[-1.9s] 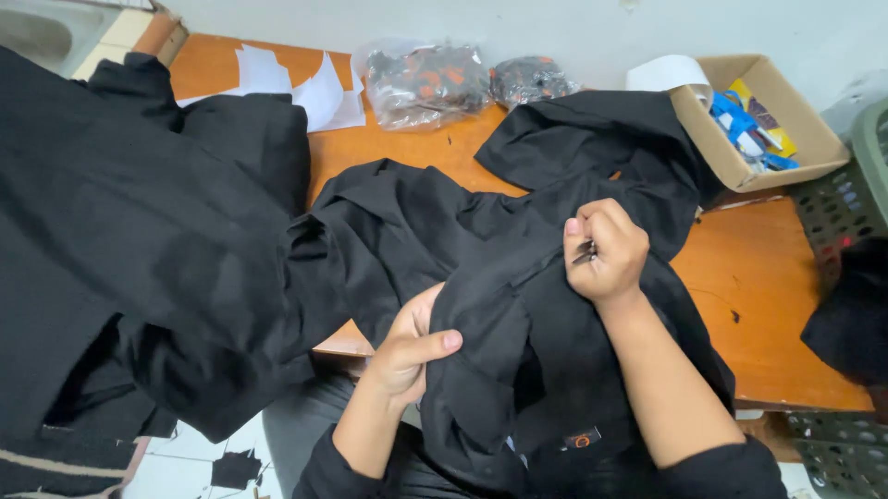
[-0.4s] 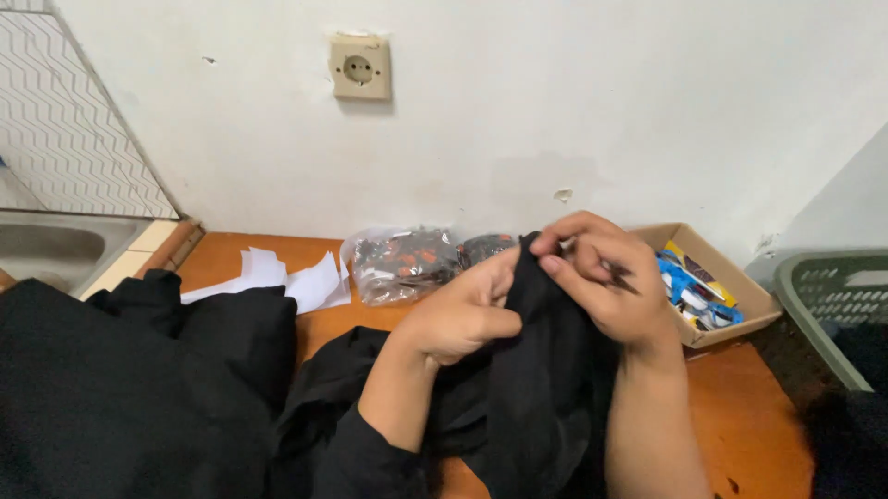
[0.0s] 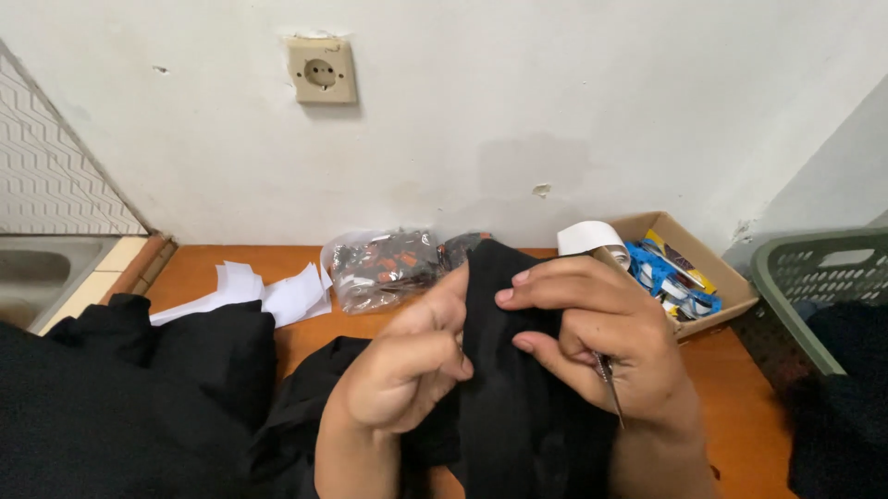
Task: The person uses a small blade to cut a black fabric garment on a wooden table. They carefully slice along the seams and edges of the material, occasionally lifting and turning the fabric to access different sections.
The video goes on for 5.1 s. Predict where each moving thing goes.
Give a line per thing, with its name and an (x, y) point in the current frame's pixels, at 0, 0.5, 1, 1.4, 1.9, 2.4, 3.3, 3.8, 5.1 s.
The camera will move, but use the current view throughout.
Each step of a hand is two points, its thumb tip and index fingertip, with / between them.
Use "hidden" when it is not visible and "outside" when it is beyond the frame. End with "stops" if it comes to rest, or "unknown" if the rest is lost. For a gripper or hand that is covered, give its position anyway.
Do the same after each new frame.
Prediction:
black fabric garment: (520, 395) (529, 390) (535, 381) (543, 391) (520, 409) (521, 404) (521, 388) (522, 387) (541, 383)
small metal thread snips: (606, 374) (628, 354) (654, 313) (684, 334) (643, 353) (648, 337) (560, 339) (561, 339) (636, 288)
left hand: (466, 367)/(520, 264) (521, 340)/(528, 269) (530, 347)/(545, 267) (533, 343)/(538, 268) (491, 309)/(466, 324) (528, 343)/(522, 350) (518, 304)/(513, 328) (519, 299)/(512, 325) (515, 311)/(503, 221)
right hand: (519, 335)/(595, 362) (523, 306)/(603, 351) (566, 279)/(629, 323) (592, 284)/(646, 342) (557, 302)/(615, 353) (569, 294)/(615, 341) (573, 299)/(599, 354) (583, 293)/(596, 343) (565, 286)/(629, 302)

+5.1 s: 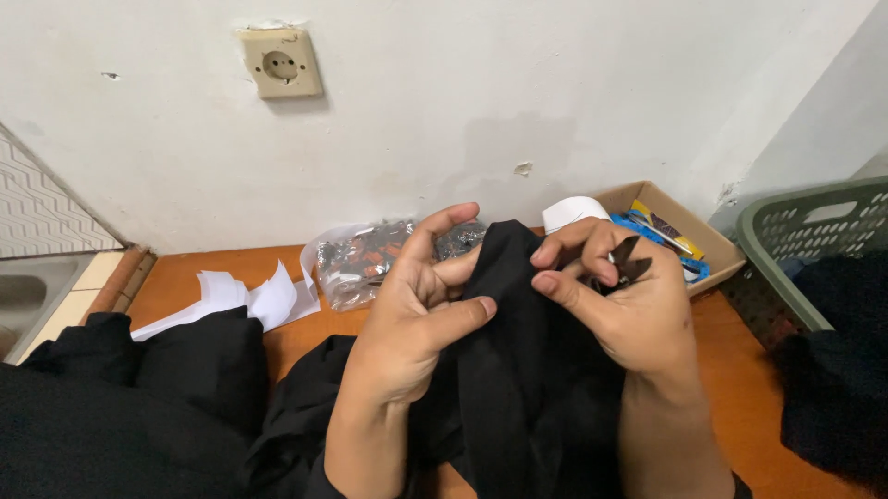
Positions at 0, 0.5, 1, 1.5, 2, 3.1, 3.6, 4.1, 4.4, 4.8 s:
small metal thread snips: (617, 269) (615, 254) (540, 266) (539, 270) (541, 269) (575, 281) (583, 281) (612, 261) (636, 251) (671, 293)
left hand: (495, 304)/(477, 212) (469, 285)/(425, 200) (479, 298)/(448, 208) (482, 298)/(453, 207) (483, 299)/(454, 209) (488, 304)/(465, 211) (491, 314)/(478, 218) (483, 322)/(478, 222) (481, 330)/(486, 225) (478, 329)/(485, 224)
right hand: (546, 273)/(611, 284) (611, 286)/(605, 271) (556, 236)/(582, 294) (560, 236)/(577, 296) (566, 233)/(584, 297) (514, 283)/(515, 275) (523, 284)/(533, 279) (566, 254)/(549, 251) (596, 230)/(585, 247) (606, 293)/(606, 278)

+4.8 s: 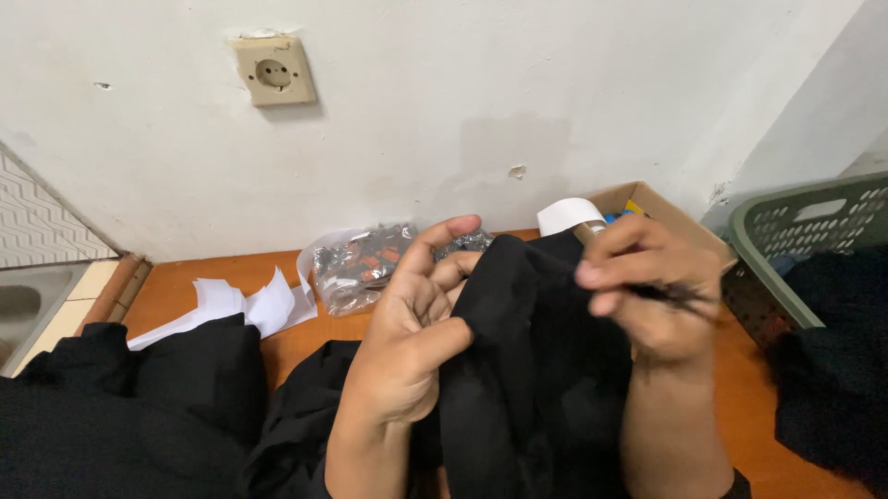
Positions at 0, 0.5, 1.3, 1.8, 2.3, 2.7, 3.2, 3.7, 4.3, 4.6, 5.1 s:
black fabric garment: (522, 381) (521, 382) (539, 367) (520, 383) (519, 396) (521, 401) (504, 399) (467, 370) (491, 350) (487, 353) (477, 350)
small metal thread snips: (659, 292) (664, 305) (604, 233) (574, 250) (571, 256) (565, 258) (556, 259) (519, 421) outside (604, 345) outside
left hand: (470, 331)/(476, 226) (464, 333)/(479, 232) (527, 377)/(508, 307) (491, 371)/(488, 341) (345, 372)/(313, 312) (441, 320)/(457, 337) (468, 445)/(492, 424) (345, 383)/(427, 339) (406, 339)/(429, 297) (415, 373)/(436, 330) (416, 311)/(448, 282)
right hand: (596, 293)/(595, 278) (627, 282)/(616, 309) (568, 214)/(570, 224) (530, 235)/(535, 240) (524, 244)/(534, 250) (519, 241)/(523, 247) (514, 247)/(508, 232) (469, 454)/(452, 404) outside (550, 331)/(531, 338) (445, 485)/(455, 475)

